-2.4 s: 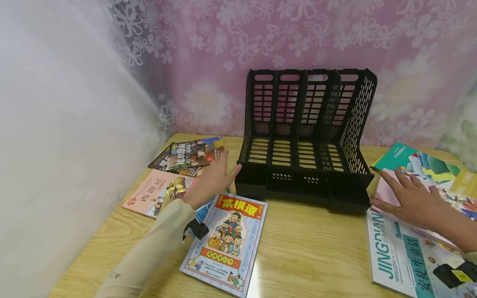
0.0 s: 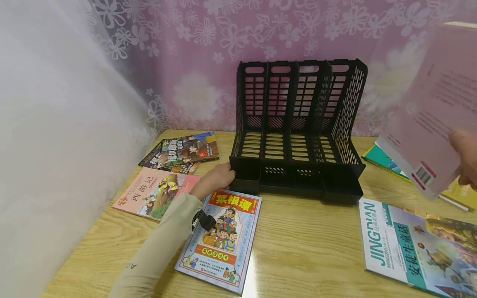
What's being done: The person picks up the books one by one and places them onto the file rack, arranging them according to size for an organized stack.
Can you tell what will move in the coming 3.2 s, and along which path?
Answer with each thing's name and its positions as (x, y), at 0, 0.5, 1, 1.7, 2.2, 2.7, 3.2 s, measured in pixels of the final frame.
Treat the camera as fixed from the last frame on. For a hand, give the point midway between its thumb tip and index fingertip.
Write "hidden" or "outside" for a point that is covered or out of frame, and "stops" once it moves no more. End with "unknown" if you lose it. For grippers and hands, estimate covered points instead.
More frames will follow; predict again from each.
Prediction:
pink paperback book: hidden (402, 92) (365, 101) (349, 110) (344, 115) stops

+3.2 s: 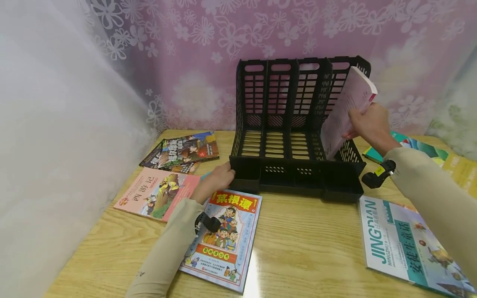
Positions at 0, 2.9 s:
white and teal book: (410, 244) (416, 232)
right hand: (357, 117) (408, 258)

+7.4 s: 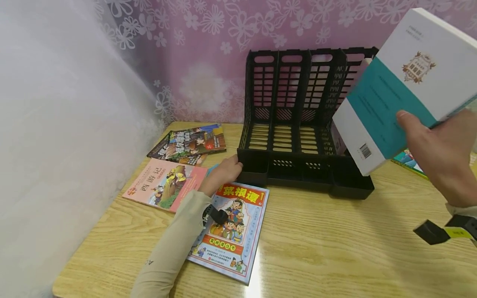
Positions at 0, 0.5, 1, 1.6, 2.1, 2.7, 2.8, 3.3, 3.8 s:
white and teal book: (399, 89) (392, 87) (378, 98) (364, 108) (362, 110) (361, 109) (362, 110) (359, 101) (357, 103)
right hand: (423, 95) (408, 83) unknown

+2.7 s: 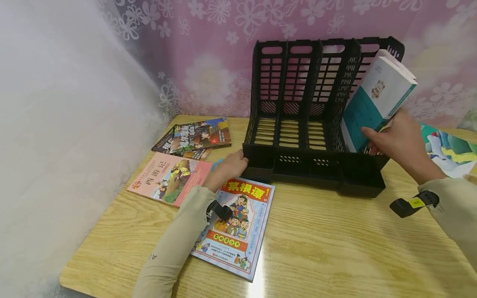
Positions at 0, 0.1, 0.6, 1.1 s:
right hand: (372, 124) (371, 136) (370, 120) (366, 144)

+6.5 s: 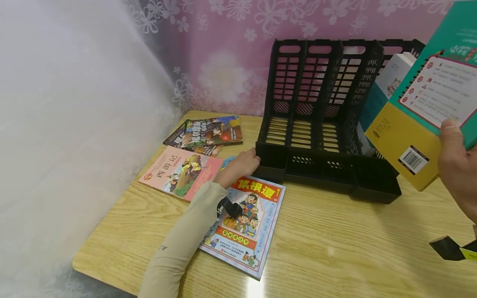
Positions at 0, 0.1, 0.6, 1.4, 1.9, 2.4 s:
green and yellow book: (432, 103) (422, 99) (406, 81) (369, 88) (364, 96) (361, 98)
right hand: (462, 104) (450, 103) (411, 87) (370, 107) (368, 121) (362, 121)

